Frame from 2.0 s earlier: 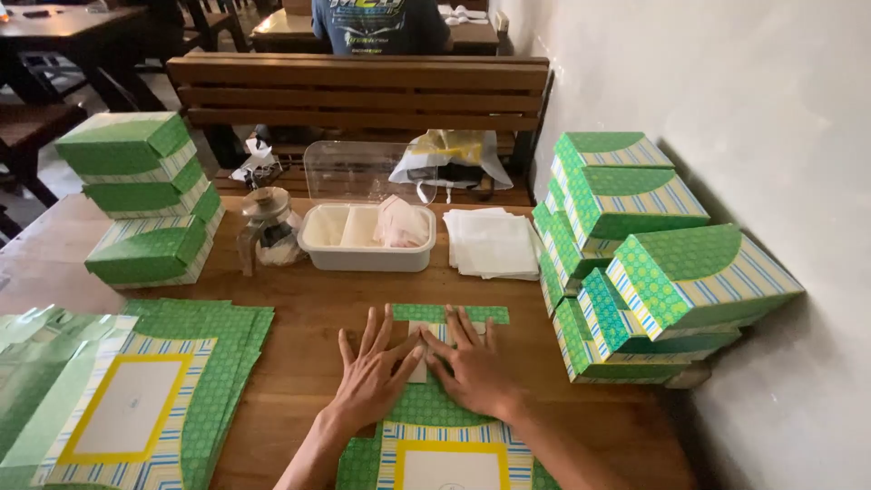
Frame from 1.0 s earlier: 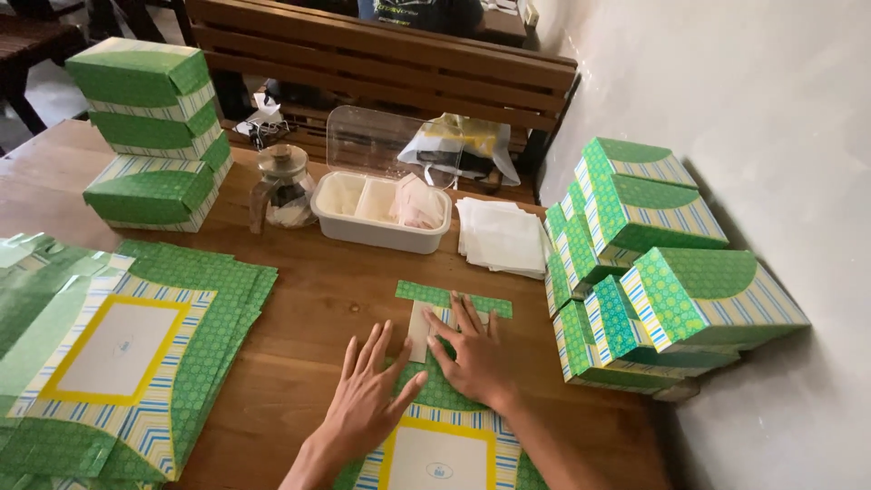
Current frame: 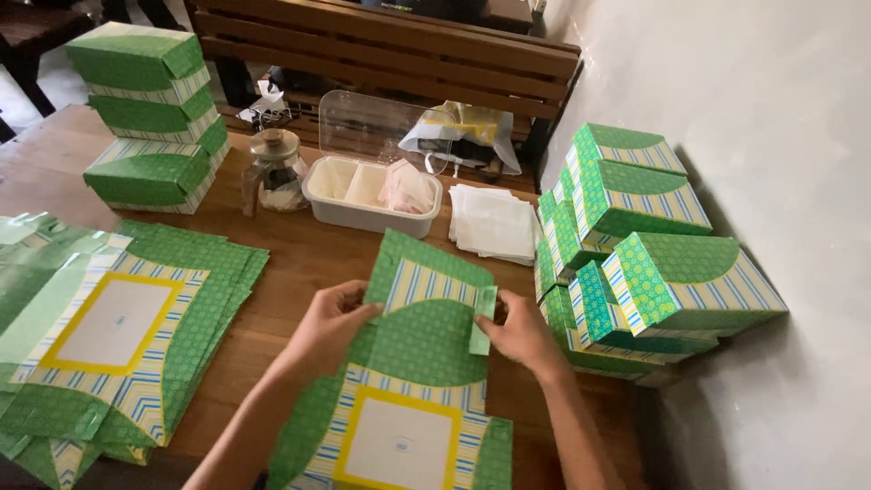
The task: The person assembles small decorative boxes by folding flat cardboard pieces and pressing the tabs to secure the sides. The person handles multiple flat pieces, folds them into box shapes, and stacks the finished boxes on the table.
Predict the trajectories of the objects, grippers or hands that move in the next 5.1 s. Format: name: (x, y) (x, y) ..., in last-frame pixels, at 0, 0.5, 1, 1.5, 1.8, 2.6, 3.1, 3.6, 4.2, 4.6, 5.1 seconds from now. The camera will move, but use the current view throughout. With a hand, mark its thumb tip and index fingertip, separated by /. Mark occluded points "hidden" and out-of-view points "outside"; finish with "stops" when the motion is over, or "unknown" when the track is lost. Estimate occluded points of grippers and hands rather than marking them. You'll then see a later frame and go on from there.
green patterned flat cardboard box blank: (412, 388) (414, 416) (407, 375) (343, 185) (389, 348) (391, 357) (383, 353) stops
left hand: (382, 316)/(390, 299) (377, 307)/(402, 319) (367, 306)/(376, 299) (311, 211)/(308, 179) (384, 435)/(434, 412) (406, 343)/(413, 327) (411, 332)/(413, 300) (413, 332)/(417, 294) (412, 332)/(418, 301) stops
right hand: (472, 317)/(480, 306) (483, 346)/(463, 332) (499, 280)/(473, 294) (502, 275)/(471, 270) (513, 271)/(484, 272) (440, 326)/(434, 336) (427, 336)/(424, 339) (422, 364)/(423, 325) (438, 389)/(432, 349) (429, 381)/(423, 335) (416, 362)/(413, 315)

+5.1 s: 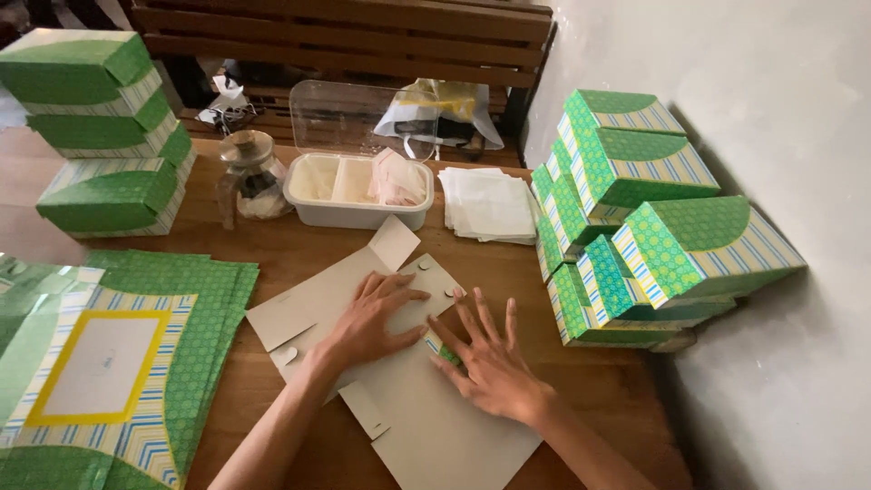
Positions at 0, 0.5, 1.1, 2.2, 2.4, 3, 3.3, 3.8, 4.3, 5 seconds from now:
left hand: (422, 330)/(428, 298) (421, 331)/(427, 299) (423, 330)/(427, 299) (422, 330)/(423, 299) (422, 331)/(423, 299) (415, 317)/(416, 286) (319, 381)/(314, 410) (364, 451)/(355, 402) (410, 450)/(380, 384) (374, 399)/(372, 375)
right hand: (434, 362)/(425, 315) (441, 377)/(433, 324) (452, 389)/(441, 338) (471, 402)/(458, 354) (458, 390)/(446, 343) (430, 354)/(428, 312) (436, 356)/(436, 314) (408, 389)/(400, 337) (410, 395)/(381, 357) (403, 408)/(377, 372)

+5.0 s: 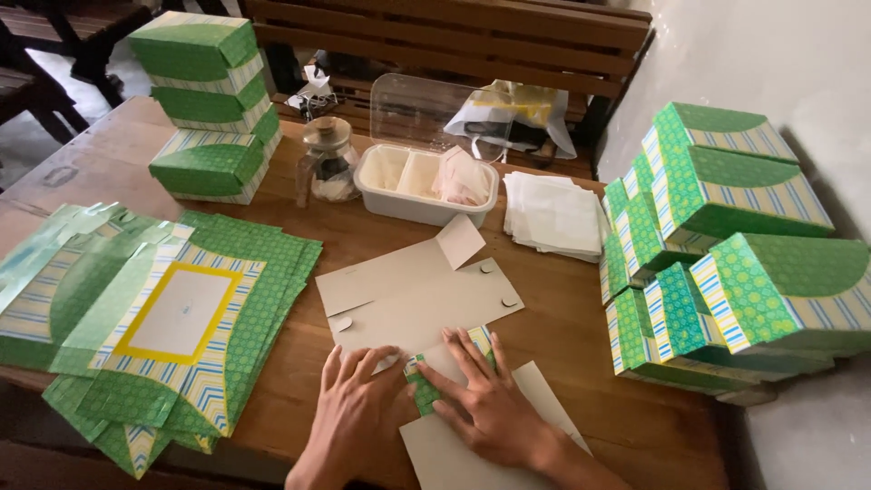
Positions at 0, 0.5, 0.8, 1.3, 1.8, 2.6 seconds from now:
left hand: (409, 389)/(410, 366) (450, 441)/(420, 397) (467, 459)/(426, 411) (434, 402)/(411, 362) (445, 438)/(415, 396) (451, 425)/(417, 374)

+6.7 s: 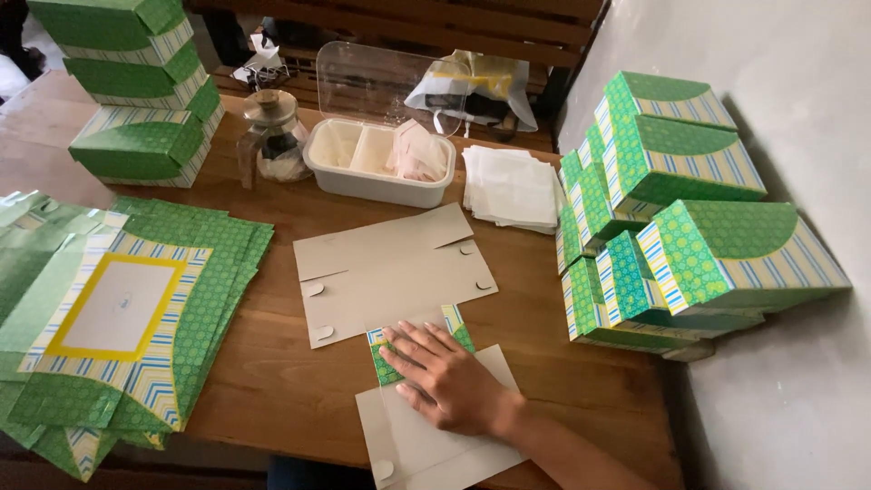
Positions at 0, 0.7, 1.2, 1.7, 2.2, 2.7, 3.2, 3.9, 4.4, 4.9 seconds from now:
green patterned flat cardboard box blank: (411, 331) (411, 334) (408, 329) (409, 328) (406, 359) (387, 350) (407, 365) (419, 345) stops
left hand: (362, 361)/(338, 368) (390, 387)/(371, 342) (378, 400)/(379, 378) (342, 367)/(373, 323) (343, 365)/(353, 357) (318, 357)/(304, 360) (354, 359)/(328, 359) (419, 342)/(425, 311) (459, 294)/(440, 306) (452, 307)/(445, 306)
right hand: (400, 386)/(380, 351) (393, 390)/(381, 353) (393, 391)/(379, 356) (420, 375)/(398, 358) (486, 342)/(469, 326) (487, 342)/(499, 341) (472, 349)/(486, 347) (473, 332)/(491, 343) (472, 323)/(467, 316) (456, 311)/(459, 281)

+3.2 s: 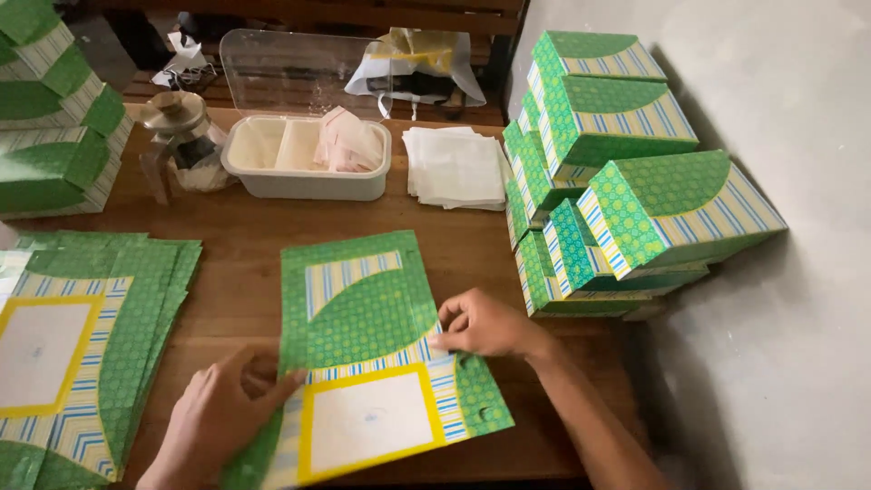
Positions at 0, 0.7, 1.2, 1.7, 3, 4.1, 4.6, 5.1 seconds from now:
green patterned flat cardboard box blank: (365, 370) (376, 346) stops
left hand: (305, 374)/(280, 377) (374, 344)/(377, 311) (411, 288)/(393, 303) (406, 303)/(399, 303) (408, 315)/(402, 281) (412, 307)/(404, 254) stops
right hand: (431, 343)/(446, 339) (431, 325)/(451, 333) (426, 317)/(421, 311) (411, 306)/(411, 274) (413, 299)/(413, 270) (412, 315)/(410, 270) (417, 298)/(411, 270) (413, 336)/(410, 270)

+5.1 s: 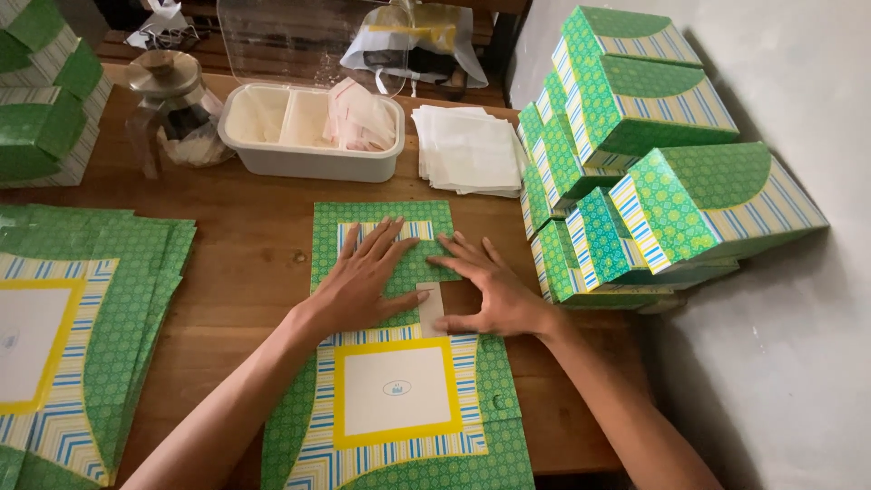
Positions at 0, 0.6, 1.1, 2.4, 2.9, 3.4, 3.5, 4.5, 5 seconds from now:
green patterned flat cardboard box blank: (392, 342) (393, 341) (393, 340) (389, 341) (389, 339) (390, 339) (391, 342) (410, 330) (413, 330)
left hand: (426, 299)/(418, 241) (426, 297)/(417, 241) (428, 298)/(418, 242) (316, 325)/(300, 276) (343, 317)/(310, 267) (353, 243)/(316, 197) (357, 243)/(319, 201) (360, 269)/(367, 241) (329, 303)/(341, 224)
right hand: (430, 328)/(426, 258) (429, 325)/(425, 259) (432, 283)/(426, 259) (437, 288)/(425, 262) (433, 313)/(387, 296) (420, 316)/(386, 300) (413, 325)/(385, 301) (420, 313)/(411, 287) (421, 312)/(410, 286)

